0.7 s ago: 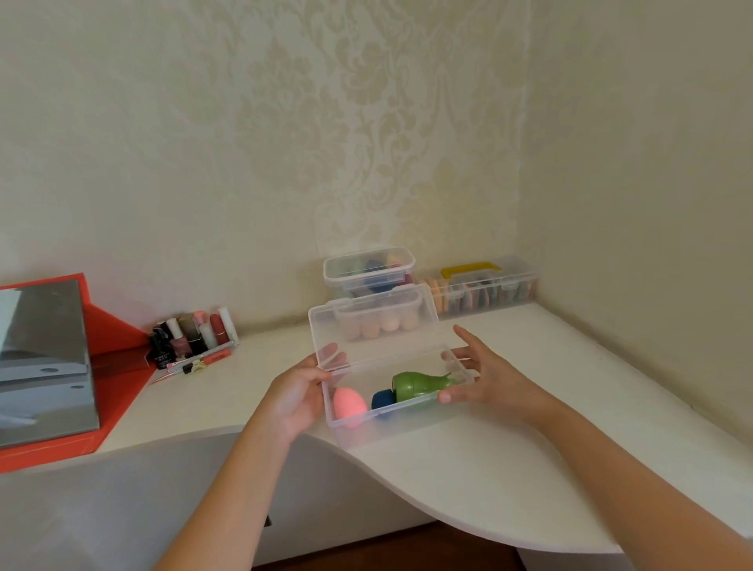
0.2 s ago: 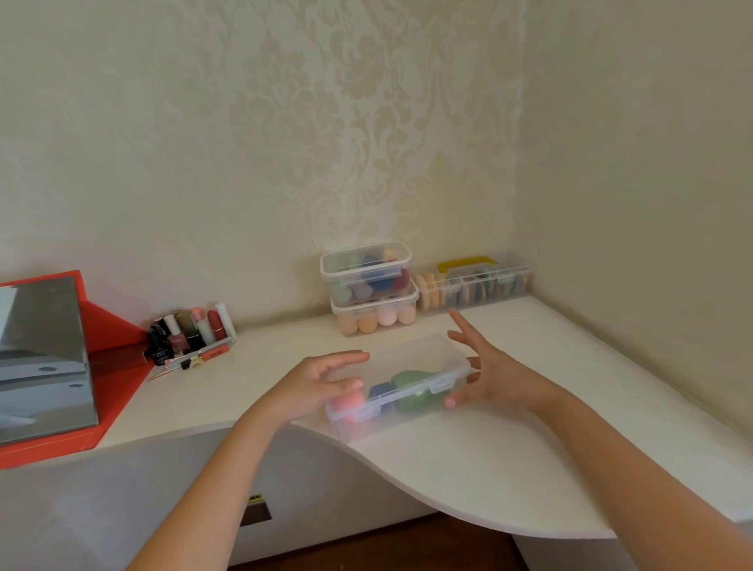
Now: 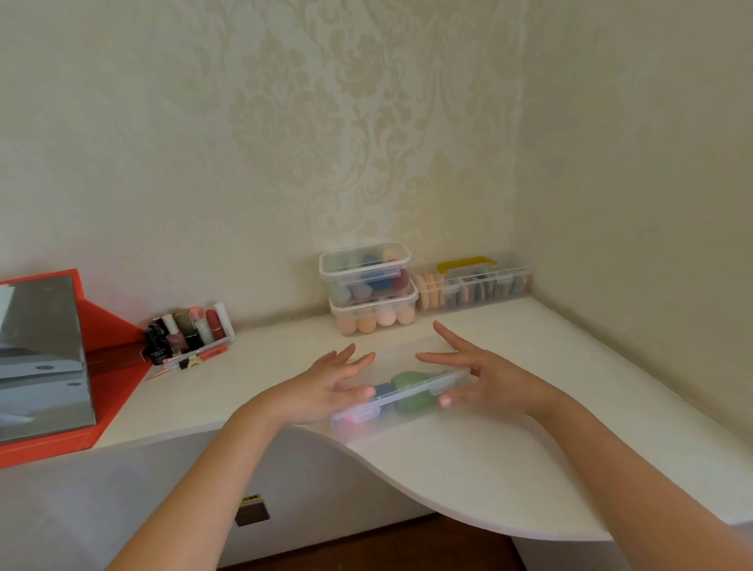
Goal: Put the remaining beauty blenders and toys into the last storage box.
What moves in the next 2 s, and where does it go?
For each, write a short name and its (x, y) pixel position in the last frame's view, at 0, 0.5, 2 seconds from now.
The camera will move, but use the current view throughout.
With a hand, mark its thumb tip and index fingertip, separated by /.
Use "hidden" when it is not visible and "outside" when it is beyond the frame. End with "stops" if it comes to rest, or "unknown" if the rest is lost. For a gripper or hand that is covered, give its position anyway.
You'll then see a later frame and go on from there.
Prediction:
clear plastic box with pink, blue and green items: (398, 393) (399, 389) (472, 253)
left hand: (375, 389)/(377, 351) (379, 418)/(380, 346) (467, 264)/(461, 233)
right hand: (436, 406)/(415, 351) (433, 393)/(416, 355) (500, 322)/(514, 311)

